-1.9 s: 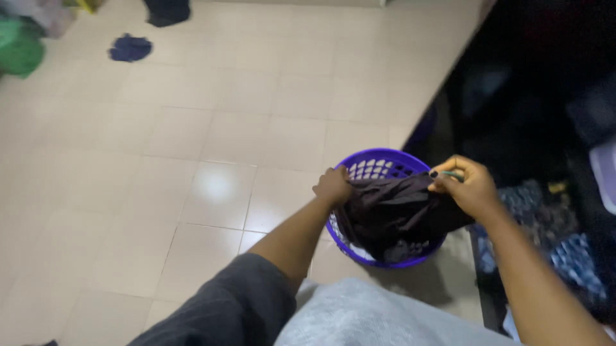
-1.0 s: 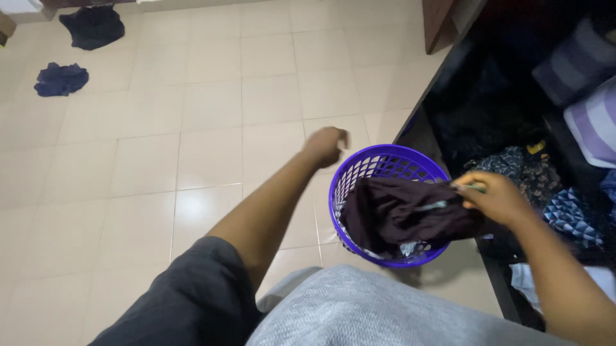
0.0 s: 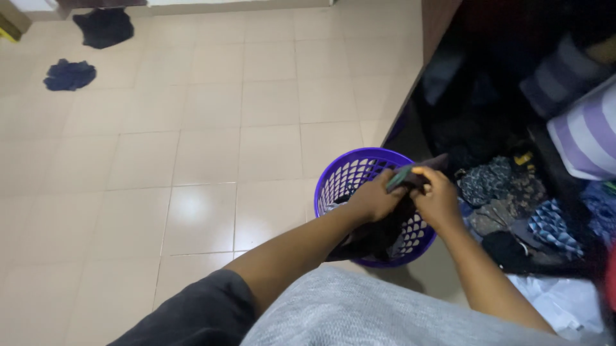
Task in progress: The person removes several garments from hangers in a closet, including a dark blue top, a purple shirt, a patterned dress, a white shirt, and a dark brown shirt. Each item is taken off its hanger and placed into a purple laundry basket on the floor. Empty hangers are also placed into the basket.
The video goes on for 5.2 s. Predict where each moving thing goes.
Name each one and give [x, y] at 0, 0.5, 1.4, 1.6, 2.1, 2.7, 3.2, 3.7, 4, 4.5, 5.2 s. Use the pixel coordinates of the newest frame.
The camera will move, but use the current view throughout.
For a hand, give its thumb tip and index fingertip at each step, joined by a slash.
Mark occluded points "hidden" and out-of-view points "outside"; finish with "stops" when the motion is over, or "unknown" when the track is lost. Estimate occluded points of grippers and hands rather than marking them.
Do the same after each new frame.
green plastic hanger: [398, 179] [410, 177] [394, 187] [383, 180] [376, 176] [373, 178] [385, 172] [388, 177] [379, 187] [376, 194] [377, 182]
dark brown shirt: [380, 231] [389, 233] [402, 223] [399, 220] [402, 221] [394, 232] [387, 233] [386, 233] [383, 237] stops
white shirt: hidden [416, 197] [437, 187] [432, 188] [409, 192] [433, 196] [420, 175] [419, 178] [422, 183] [420, 205] [421, 189]
left hand: [405, 190]/[395, 171] [405, 197]/[402, 193] [400, 195]/[411, 184] [391, 184]/[396, 178] [365, 143]/[374, 157] [348, 132]/[362, 150] [384, 151]/[391, 163] [398, 171]/[407, 179] [379, 171]/[390, 177] [364, 151]/[373, 174] [351, 141]/[366, 158]
right hand: [414, 192]/[414, 170] [443, 166]/[440, 162] [464, 149]/[462, 143] [460, 150]/[457, 148] [458, 170]/[454, 147] [431, 192]/[425, 185] [413, 171]/[414, 166] [433, 169]/[439, 166] [464, 161]/[468, 163] [467, 175]/[465, 175] [463, 162]/[445, 157]

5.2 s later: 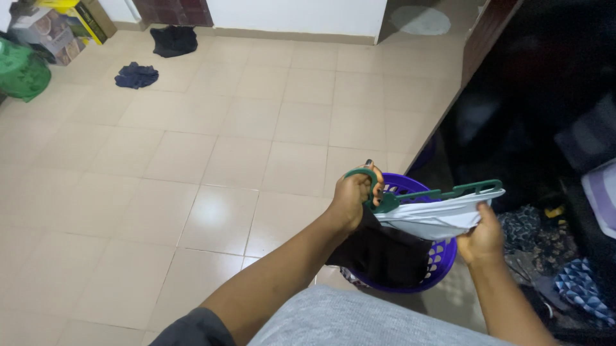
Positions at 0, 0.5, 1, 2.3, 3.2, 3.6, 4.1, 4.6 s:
green plastic hanger: [387, 203] [392, 198] [401, 198] [478, 190] [510, 205] [518, 195] [509, 191] [492, 186]
dark brown shirt: [380, 253] [380, 255] [376, 256] [367, 273] [364, 274] [382, 276] stops
white shirt: [431, 217] [410, 228] [414, 233] [389, 237] [379, 237] [383, 245] stops
maroon garment: hidden [424, 212] [426, 215] [420, 216] [424, 215] [418, 213] [430, 197] [420, 202]
left hand: [366, 161]/[378, 179] [367, 158]/[377, 173] [392, 157]/[402, 169] [380, 222]/[382, 211] [353, 218]/[360, 204] [394, 209]/[388, 189] [412, 195]/[402, 172] [404, 176]/[388, 167]
right hand: [482, 199]/[464, 191] [427, 236]/[423, 235] [460, 198]/[451, 193] [471, 205]/[510, 173] [497, 201]/[513, 216] [508, 188]/[516, 195] [514, 175]/[524, 180] [499, 172]/[503, 179]

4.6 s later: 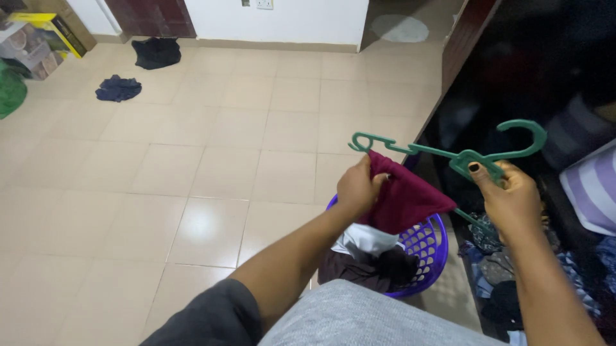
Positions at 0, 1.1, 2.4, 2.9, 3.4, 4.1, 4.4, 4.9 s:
green plastic hanger: [469, 180] [485, 176] [502, 247] [515, 263] [517, 220] [559, 240] [610, 278] outside
maroon garment: [404, 199] [414, 201] [429, 182] [435, 180] [416, 255] [416, 255] [416, 255] hidden
left hand: [388, 176]/[372, 168] [402, 160]/[394, 157] [419, 142]/[428, 143] [437, 135]/[444, 142] [434, 206]/[419, 184] [494, 203]/[500, 206] [509, 247]/[516, 258] outside
right hand: [474, 166]/[479, 173] [498, 160]/[492, 164] [512, 244]/[530, 252] [522, 260]/[535, 266] [547, 218]/[532, 227] [588, 343]/[578, 333] outside unknown

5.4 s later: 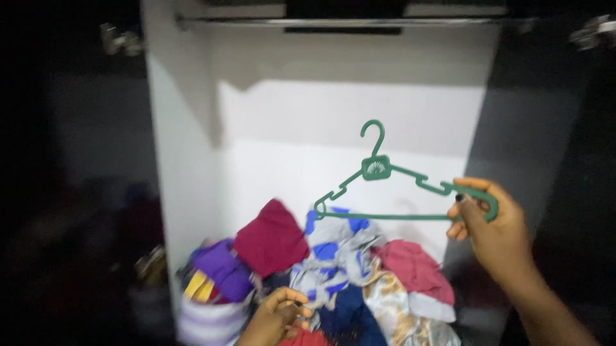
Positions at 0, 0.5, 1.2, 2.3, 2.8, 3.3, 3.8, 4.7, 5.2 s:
green plastic hanger: [381, 186] [412, 89] [457, 39] [484, 54] [478, 49] [432, 80] hidden hidden hidden
left hand: [296, 309]/[303, 301] [328, 217]/[337, 214] [319, 187]/[329, 183] [417, 76]/[417, 84] [460, 58]/[462, 57] [399, 135]/[403, 134] [228, 311]/[230, 300] outside outside
right hand: [462, 202]/[455, 186] [488, 85]/[480, 72] [522, 35]/[519, 19] [521, 44]/[531, 24] [472, 86]/[535, 38] [377, 184]/[363, 177] [249, 317]/[235, 313] outside outside

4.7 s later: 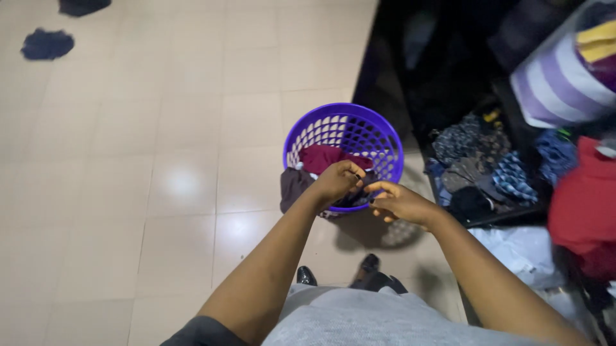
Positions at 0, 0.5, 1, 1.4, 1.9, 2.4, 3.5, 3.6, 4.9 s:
dark brown shirt: [296, 187] [296, 187] [296, 187] [296, 187] [287, 199] [293, 194] [285, 167] [286, 168] [285, 172]
white shirt: hidden hidden [305, 187] [305, 187] [305, 187] [305, 187] [310, 161] hidden hidden
maroon garment: [325, 159] [325, 159] [325, 159] [325, 159] [325, 159] [325, 159] [325, 159] [325, 159] [338, 156]
left hand: [357, 183]/[361, 179] [317, 158]/[319, 158] [301, 165]/[302, 165] [292, 173]/[292, 170] [293, 187]/[293, 187] [299, 200]/[297, 200] [294, 170]/[299, 173] [293, 163]/[292, 172] [295, 169]/[276, 182]
right hand: [372, 203]/[365, 192] [364, 179]/[359, 175] [345, 179]/[343, 170] [319, 208]/[325, 190] [308, 206]/[305, 203] [309, 194]/[309, 194] [324, 202]/[323, 187] [325, 197]/[324, 187] [320, 150]/[329, 160]

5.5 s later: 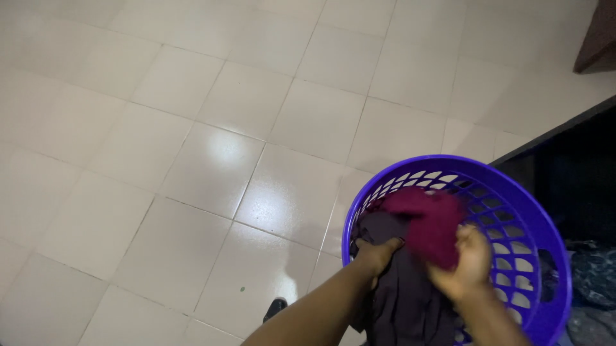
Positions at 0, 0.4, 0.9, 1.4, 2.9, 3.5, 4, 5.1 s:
dark brown shirt: [402, 288] [484, 284] [481, 221] [515, 207] outside hidden hidden hidden
white shirt: hidden hidden [537, 314] outside hidden hidden hidden hidden
maroon garment: [431, 223] [498, 288] hidden hidden hidden hidden hidden hidden
left hand: [399, 238]/[359, 240] [445, 217]/[430, 205] [489, 263]/[484, 249] [392, 224]/[374, 224] unknown
right hand: [456, 229]/[437, 220] [450, 318]/[449, 323] [498, 235]/[460, 234] [483, 267]/[450, 265] outside outside unknown

